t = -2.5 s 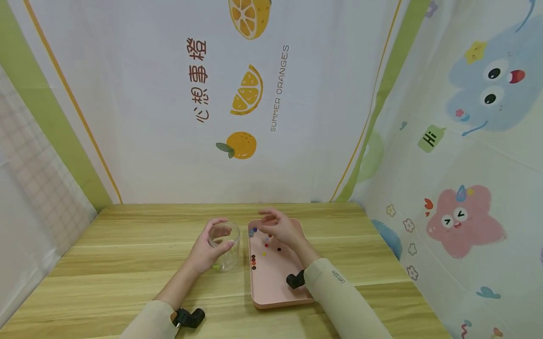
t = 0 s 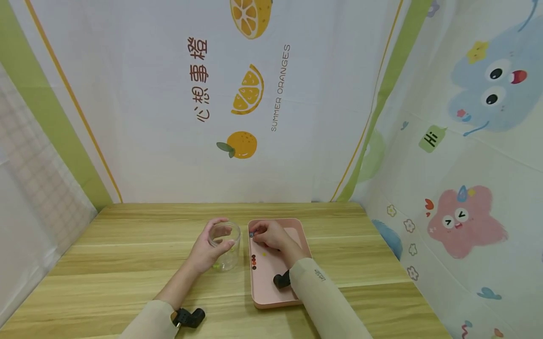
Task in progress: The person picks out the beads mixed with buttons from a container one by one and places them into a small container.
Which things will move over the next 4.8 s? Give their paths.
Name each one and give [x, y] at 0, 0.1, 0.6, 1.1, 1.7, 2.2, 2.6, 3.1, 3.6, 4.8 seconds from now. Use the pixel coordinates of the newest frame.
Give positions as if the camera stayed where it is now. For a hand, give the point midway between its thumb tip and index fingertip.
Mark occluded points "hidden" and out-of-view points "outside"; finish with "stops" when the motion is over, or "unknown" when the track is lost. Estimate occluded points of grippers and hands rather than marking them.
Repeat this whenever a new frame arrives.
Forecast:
light blue bead: [252, 234] [252, 235] [252, 236] [252, 236] [252, 234] [254, 228] [258, 222] [260, 216] [257, 212] [243, 212]
right hand: [247, 237] [247, 237] [247, 238] [247, 238] [246, 233] [251, 229] [255, 224] [256, 217] [253, 214] [238, 213]

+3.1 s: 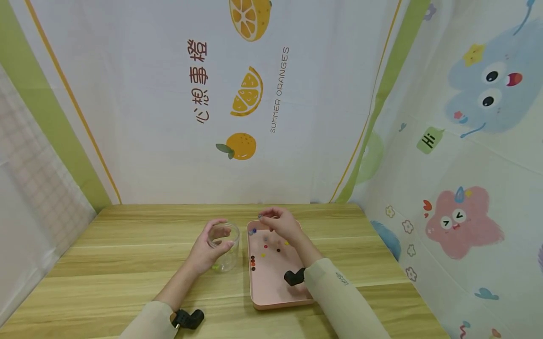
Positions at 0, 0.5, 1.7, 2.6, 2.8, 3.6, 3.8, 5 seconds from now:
light blue bead: [259, 218] [257, 213] [243, 213] [228, 222] [228, 222] [226, 260] [226, 268] [226, 268]
right hand: [255, 218] [252, 215] [237, 214] [223, 224] [222, 225] [222, 221] [223, 220] [248, 215]

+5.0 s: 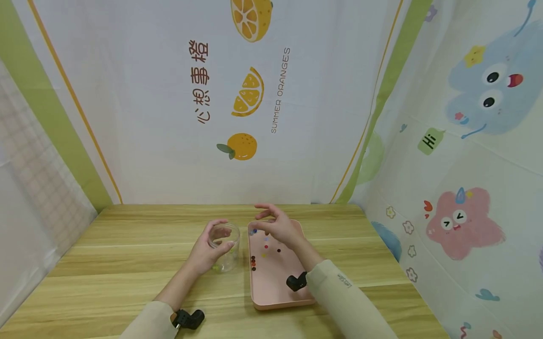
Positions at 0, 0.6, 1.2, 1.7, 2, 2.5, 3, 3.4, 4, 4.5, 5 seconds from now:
right hand: [249, 215] [258, 216] [256, 227] [253, 230] [250, 233] [248, 235] [247, 237] [246, 238] [246, 238] [248, 235] [248, 232]

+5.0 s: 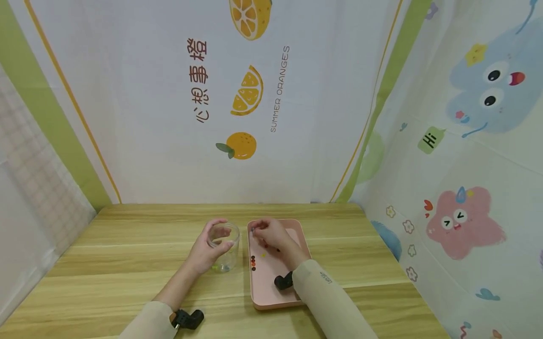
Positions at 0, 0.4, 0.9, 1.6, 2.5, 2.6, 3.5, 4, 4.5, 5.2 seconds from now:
light blue bead: [252, 229] [255, 224] [259, 219] [265, 212] [255, 205] [253, 205] [234, 217] [230, 220] hidden hidden
right hand: [248, 232] [251, 225] [255, 219] [260, 213] [250, 207] [249, 208] [229, 219] [225, 222] [223, 222] [233, 216]

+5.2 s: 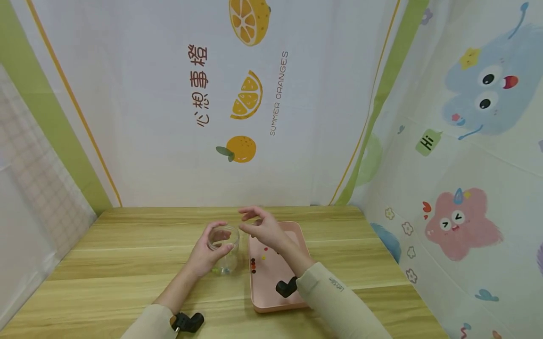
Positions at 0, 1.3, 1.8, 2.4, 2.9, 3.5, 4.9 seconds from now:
right hand: [234, 219] [255, 221] [259, 224] [255, 230] [252, 232] [249, 235] [250, 239]

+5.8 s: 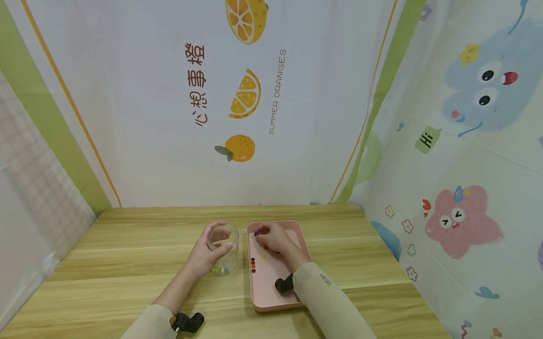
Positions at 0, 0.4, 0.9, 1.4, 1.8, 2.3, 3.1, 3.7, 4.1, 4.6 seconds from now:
dark blue bead: [256, 234] [256, 232] [257, 226] [259, 222] [260, 220] [262, 216] [255, 211] [244, 211] [234, 216] [226, 222]
right hand: [249, 236] [249, 233] [251, 227] [253, 224] [254, 222] [257, 218] [248, 212] [238, 213] [229, 218] [221, 225]

